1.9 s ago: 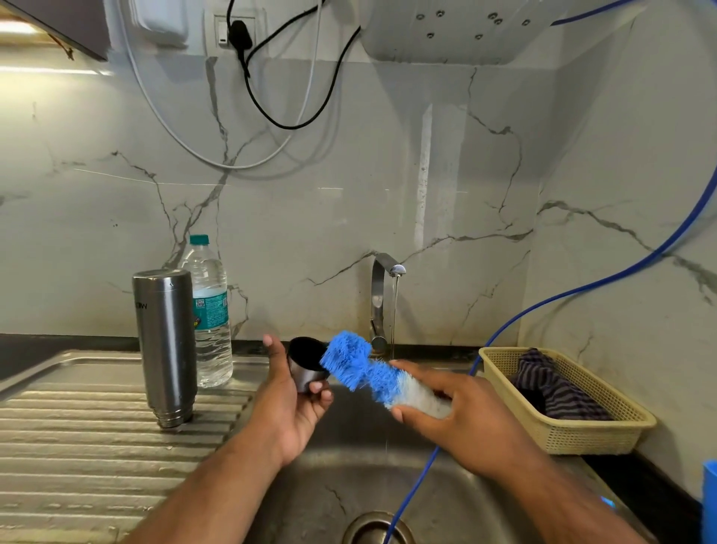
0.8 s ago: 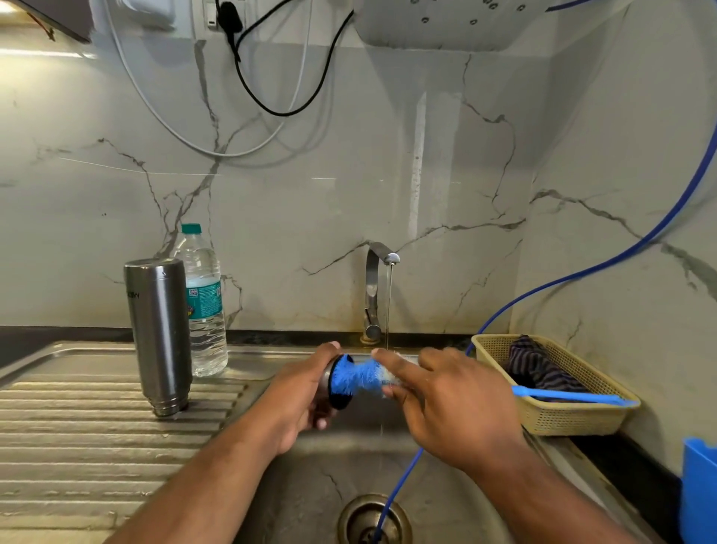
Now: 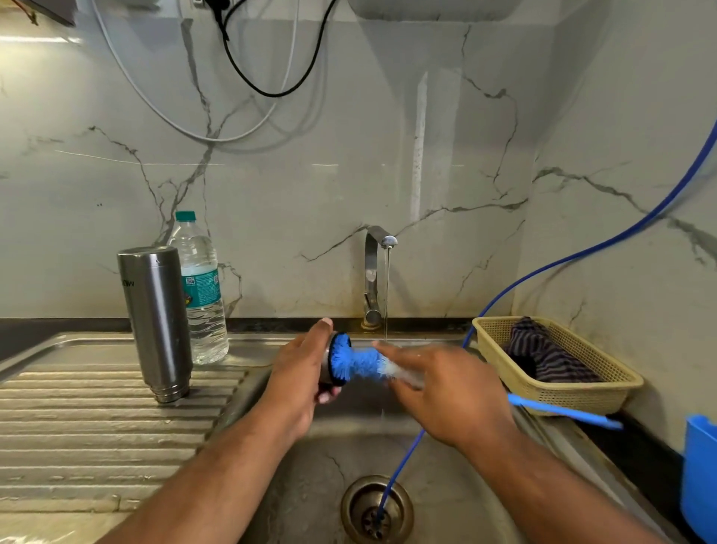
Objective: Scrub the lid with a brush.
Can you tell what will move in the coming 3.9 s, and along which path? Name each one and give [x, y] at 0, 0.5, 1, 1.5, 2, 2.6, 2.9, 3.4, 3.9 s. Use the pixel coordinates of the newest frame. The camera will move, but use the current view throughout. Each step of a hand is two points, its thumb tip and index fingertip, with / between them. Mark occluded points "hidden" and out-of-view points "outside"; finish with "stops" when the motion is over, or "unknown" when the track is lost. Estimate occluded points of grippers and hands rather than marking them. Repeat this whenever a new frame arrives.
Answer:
steel cup-shaped flask lid: [332, 360] [320, 357] [333, 331] [335, 328] [332, 316] [331, 342] [330, 354] [335, 374] [331, 387]
blue and white bottle brush: [394, 368] [375, 374] [394, 365] [398, 363] [395, 352] [391, 357] [390, 359] [406, 378] [398, 378]
left hand: [326, 319]/[343, 340] [314, 317]/[330, 337] [342, 325]/[341, 323] [355, 340]/[350, 314] [347, 333]/[345, 302] [331, 313]/[344, 333] [338, 318]/[346, 342] [352, 369]/[359, 368] [358, 374]/[350, 381]
right hand: [387, 379]/[376, 343] [374, 383]/[350, 344] [385, 374]/[367, 330] [390, 369]/[373, 327] [391, 363]/[369, 319] [394, 371]/[366, 331] [388, 367]/[367, 327] [393, 373]/[401, 375] [385, 388]/[376, 350]

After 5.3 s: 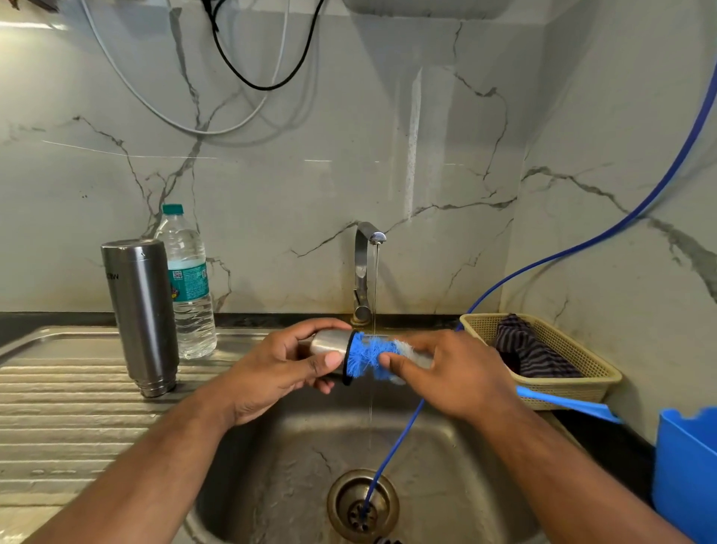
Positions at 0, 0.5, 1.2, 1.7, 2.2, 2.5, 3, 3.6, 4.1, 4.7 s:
steel cup-shaped flask lid: [333, 351] [332, 359] [323, 386] [319, 379] [324, 377] [327, 379] [331, 347] [290, 380] [392, 405] [392, 403]
blue and white bottle brush: [403, 359] [399, 357] [372, 367] [379, 371] [382, 372] [366, 367] [379, 368] [351, 376] [572, 309] outside
left hand: [336, 362]/[348, 333] [339, 369]/[350, 339] [331, 351]/[348, 399] [332, 334]/[339, 353] [331, 329]/[343, 342] [337, 343]/[351, 385] [355, 356]/[350, 324] [293, 346]/[302, 380] [415, 381]/[415, 389] [413, 393]/[402, 375]
right hand: [380, 351]/[388, 351] [389, 353]/[390, 332] [371, 373]/[367, 350] [367, 359]/[375, 351] [368, 360]/[377, 351] [360, 368]/[366, 350] [370, 338]/[384, 374] [356, 387]/[355, 353] [563, 318]/[530, 291] outside

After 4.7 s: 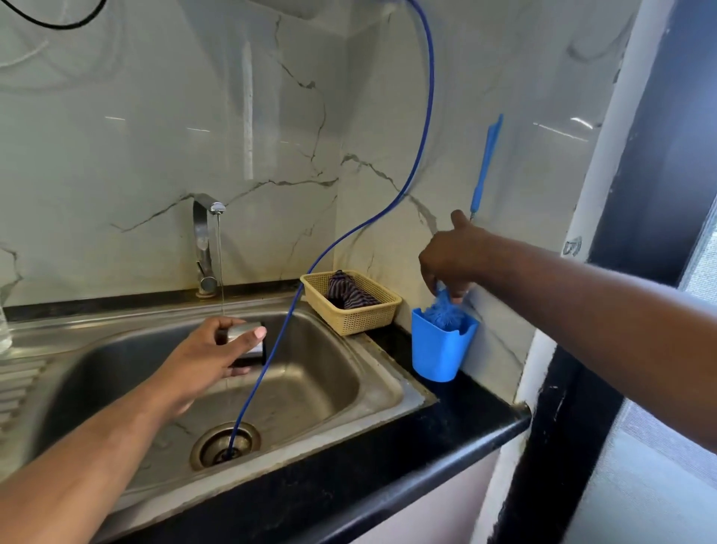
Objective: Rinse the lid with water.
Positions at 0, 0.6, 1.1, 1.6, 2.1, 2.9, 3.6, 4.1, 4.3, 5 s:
steel cup-shaped flask lid: [244, 342] [240, 347] [240, 346] [211, 331] [226, 319] [220, 319] [214, 308] [217, 312] [211, 308] [218, 310]
blue and white bottle brush: [454, 286] [469, 290] [464, 288] [464, 288] hidden hidden hidden hidden hidden hidden
left hand: [261, 329]/[251, 320] [257, 336]/[247, 325] [256, 333]/[249, 326] [232, 328]/[204, 308] [210, 338]/[194, 313] [230, 335]/[212, 290] [219, 310]/[217, 301] [207, 304]/[221, 301] [198, 301]/[216, 302] [198, 300]/[214, 310]
right hand: [462, 300]/[435, 286] [456, 330]/[415, 292] [456, 317]/[404, 271] [213, 368]/[191, 313] [211, 340]/[226, 310] [233, 301]/[217, 319] [229, 292]/[222, 299] [210, 311]/[204, 317] [205, 317]/[199, 315] [208, 318]/[209, 317]

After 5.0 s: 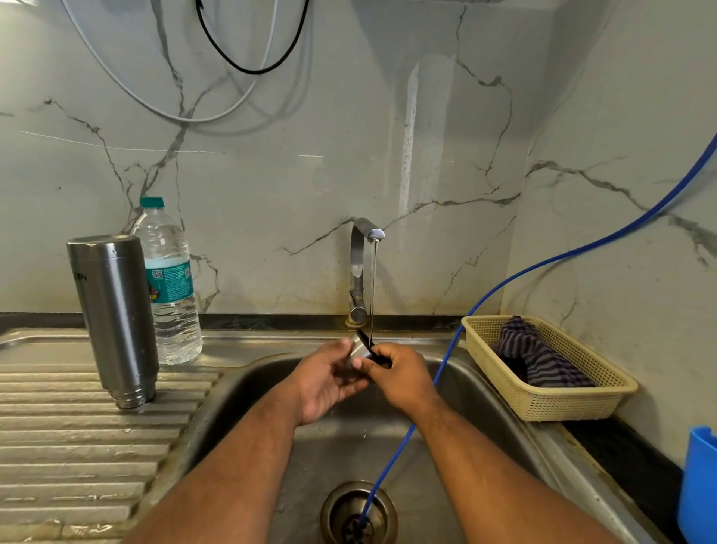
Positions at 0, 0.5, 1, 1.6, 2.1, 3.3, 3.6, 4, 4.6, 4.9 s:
left hand: [345, 337]/[361, 348] [351, 338]/[367, 348] [348, 352]/[372, 365] [375, 370]/[364, 323] [343, 341]/[363, 345] [351, 337]/[366, 342] [355, 338]/[370, 344] [342, 328]/[372, 344] [342, 332]/[376, 353] [357, 344]/[368, 343]
right hand: [354, 360]/[355, 359] [351, 361]/[356, 354] [347, 362]/[371, 320] [375, 364]/[382, 316] [355, 362]/[376, 318] [355, 365]/[379, 326] [363, 343]/[368, 344] [353, 340]/[355, 347] [350, 337]/[367, 332] [369, 362]/[382, 316]

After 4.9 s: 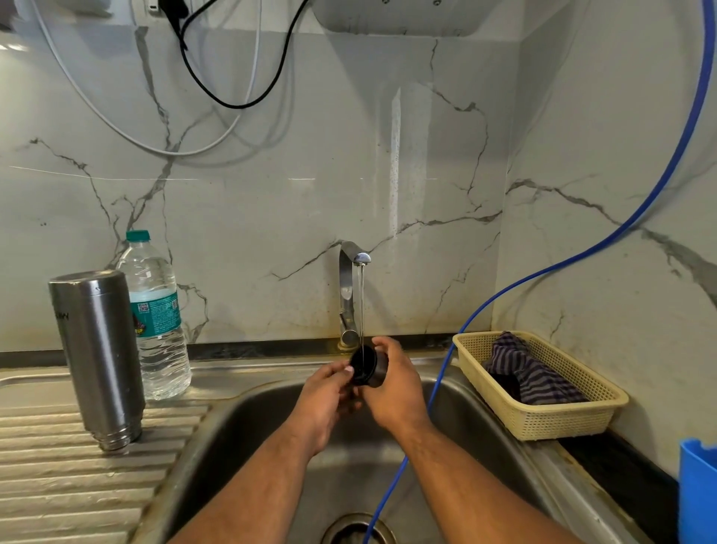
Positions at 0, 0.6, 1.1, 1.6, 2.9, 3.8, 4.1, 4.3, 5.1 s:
steel cup-shaped flask lid: [367, 366] [373, 361] [360, 363] [347, 369] [364, 367] [351, 352] [369, 371] [365, 368] [326, 392]
left hand: [349, 369]/[360, 367] [367, 393]/[374, 380] [379, 386]/[363, 348] [334, 351]/[357, 369] [347, 360]/[363, 371] [356, 356]/[340, 337] [370, 386]/[361, 322] [376, 384]/[354, 320] [330, 397]/[325, 371]
right hand: [362, 387]/[373, 339] [374, 383]/[363, 334] [366, 346]/[379, 342] [350, 360]/[346, 378] [350, 367]/[354, 375] [351, 372]/[347, 356] [358, 405]/[367, 356] [361, 394]/[378, 347] [310, 433]/[325, 402]

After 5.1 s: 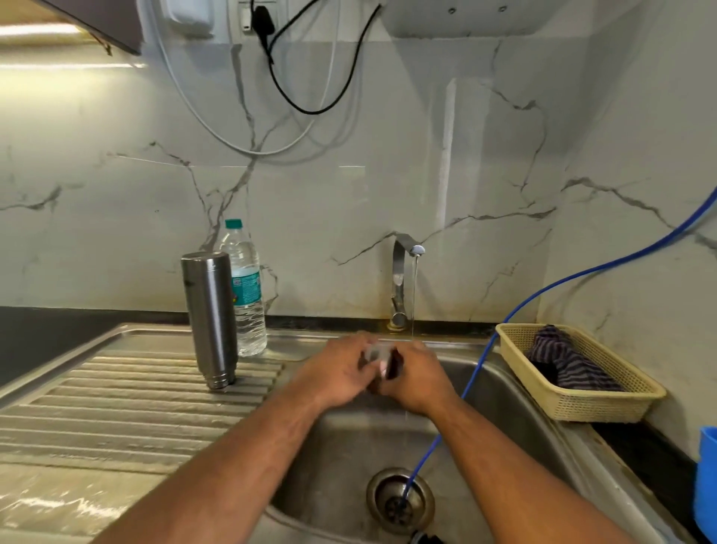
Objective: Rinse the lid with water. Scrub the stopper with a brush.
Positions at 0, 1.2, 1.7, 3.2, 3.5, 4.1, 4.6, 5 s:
steel cup-shaped flask lid: [381, 361] [236, 385] hidden [237, 387] stops
black flask stopper: [426, 538] [426, 538] [426, 538] [426, 538] outside [416, 397] [407, 342] [409, 342]
left hand: [385, 364]/[380, 343] [202, 373]/[202, 380] [299, 378]/[302, 378] [407, 468]/[415, 451] outside/[450, 540] [421, 422]/[419, 387] [420, 364]/[407, 330] [425, 361]/[410, 330]
right hand: [367, 393]/[378, 370] [216, 402]/[250, 355] [368, 382]/[374, 367] [429, 436]/[431, 429] [425, 438]/[433, 434] [442, 394]/[444, 401] [425, 385]/[429, 353] [404, 351]/[416, 334]

